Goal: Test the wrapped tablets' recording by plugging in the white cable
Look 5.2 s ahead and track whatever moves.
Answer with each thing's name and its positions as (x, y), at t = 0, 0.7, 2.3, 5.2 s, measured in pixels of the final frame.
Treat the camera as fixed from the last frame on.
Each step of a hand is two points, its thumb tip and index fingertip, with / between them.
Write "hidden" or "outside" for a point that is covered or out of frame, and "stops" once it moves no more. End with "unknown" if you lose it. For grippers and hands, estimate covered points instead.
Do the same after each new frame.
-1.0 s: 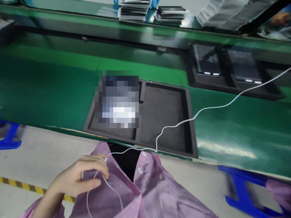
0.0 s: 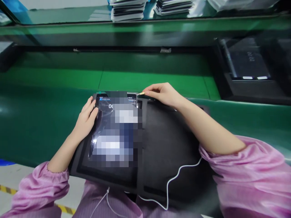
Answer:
white earphone cable: (180, 170) (177, 165) (186, 177) hidden
plastic-wrapped black tablet: (115, 129) (117, 130) (126, 124) (128, 116)
left hand: (98, 108)/(96, 100) (98, 108)/(98, 98) (114, 150)/(106, 117) (114, 144)/(100, 120)
right hand: (142, 93)/(142, 94) (140, 96)/(140, 98) (123, 217)/outside unknown

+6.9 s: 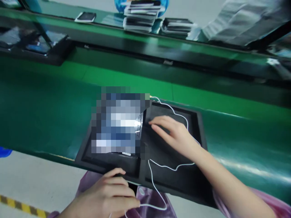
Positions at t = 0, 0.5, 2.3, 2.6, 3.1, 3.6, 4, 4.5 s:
white earphone cable: (176, 168) (181, 172) (169, 115) (175, 127) (187, 148) (204, 178) (158, 136) (158, 136)
black two-slot foam tray: (145, 144) (145, 144) (145, 144) (151, 129) (165, 82) (181, 78) stops
plastic-wrapped black tablet: (121, 124) (121, 124) (121, 124) (123, 126) (142, 70) (154, 66) stops
left hand: (132, 201)/(140, 206) (109, 176)/(113, 170) (109, 175)/(111, 170) (116, 165)/(116, 162) (138, 96)/(135, 95) (155, 112)/(155, 110) (136, 98)/(132, 107) (136, 98)/(133, 107)
right hand: (154, 126)/(149, 126) (143, 97)/(139, 97) (142, 98)/(141, 102) unknown

